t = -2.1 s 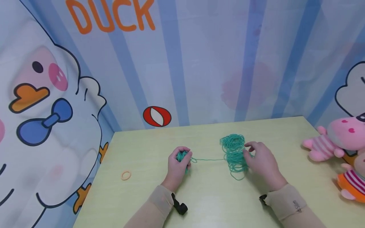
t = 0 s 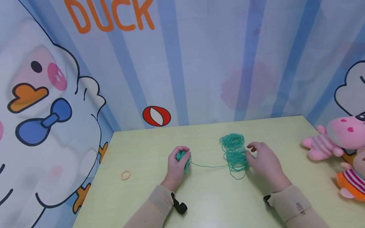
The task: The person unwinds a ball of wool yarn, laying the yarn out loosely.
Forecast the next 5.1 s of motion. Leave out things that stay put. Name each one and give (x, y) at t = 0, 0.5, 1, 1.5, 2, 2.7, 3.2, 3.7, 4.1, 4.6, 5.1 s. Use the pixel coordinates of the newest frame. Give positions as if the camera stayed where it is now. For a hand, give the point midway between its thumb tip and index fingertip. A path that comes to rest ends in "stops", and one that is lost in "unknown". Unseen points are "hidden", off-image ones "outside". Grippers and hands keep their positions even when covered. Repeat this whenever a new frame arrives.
right hand: (239, 147) (194, 161) (215, 154) (242, 151) (243, 156) (194, 158) (218, 145) (243, 143) (247, 151) (205, 151) (204, 150)

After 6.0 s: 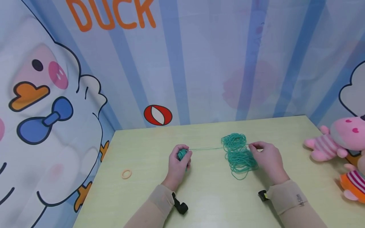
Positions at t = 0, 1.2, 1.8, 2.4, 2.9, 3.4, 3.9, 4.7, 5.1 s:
right hand: (244, 143) (204, 148) (241, 138) (244, 142) (200, 150) (212, 145) (237, 137) (217, 145) (202, 155)

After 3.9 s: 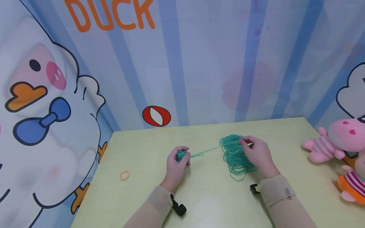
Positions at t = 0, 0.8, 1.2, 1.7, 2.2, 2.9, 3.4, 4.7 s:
right hand: (235, 138) (216, 146) (201, 156) (202, 156) (231, 140) (236, 140) (193, 155) (246, 143)

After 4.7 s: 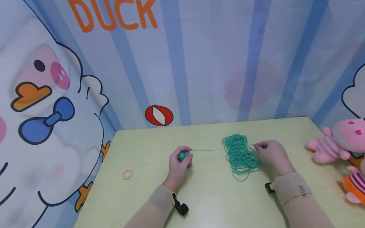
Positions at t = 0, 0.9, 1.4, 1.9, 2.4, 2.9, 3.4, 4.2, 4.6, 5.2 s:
right hand: (249, 143) (194, 150) (216, 141) (243, 137) (241, 141) (193, 152) (206, 150) (245, 152) (255, 153) (219, 153)

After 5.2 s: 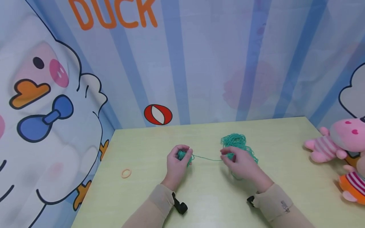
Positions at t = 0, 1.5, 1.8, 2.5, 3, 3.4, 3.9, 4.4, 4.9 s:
right hand: (218, 152) (240, 146) (248, 150) (217, 153) (197, 161) (214, 152) (236, 149) (249, 153) (222, 149)

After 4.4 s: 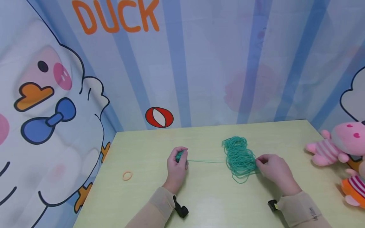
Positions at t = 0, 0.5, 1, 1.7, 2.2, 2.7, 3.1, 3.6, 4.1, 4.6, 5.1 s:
left hand: (187, 148) (190, 148) stops
right hand: (250, 156) (223, 152) (197, 162) (237, 151) (253, 156) (227, 152) (198, 159) (203, 158) (228, 150) (245, 151) (239, 149)

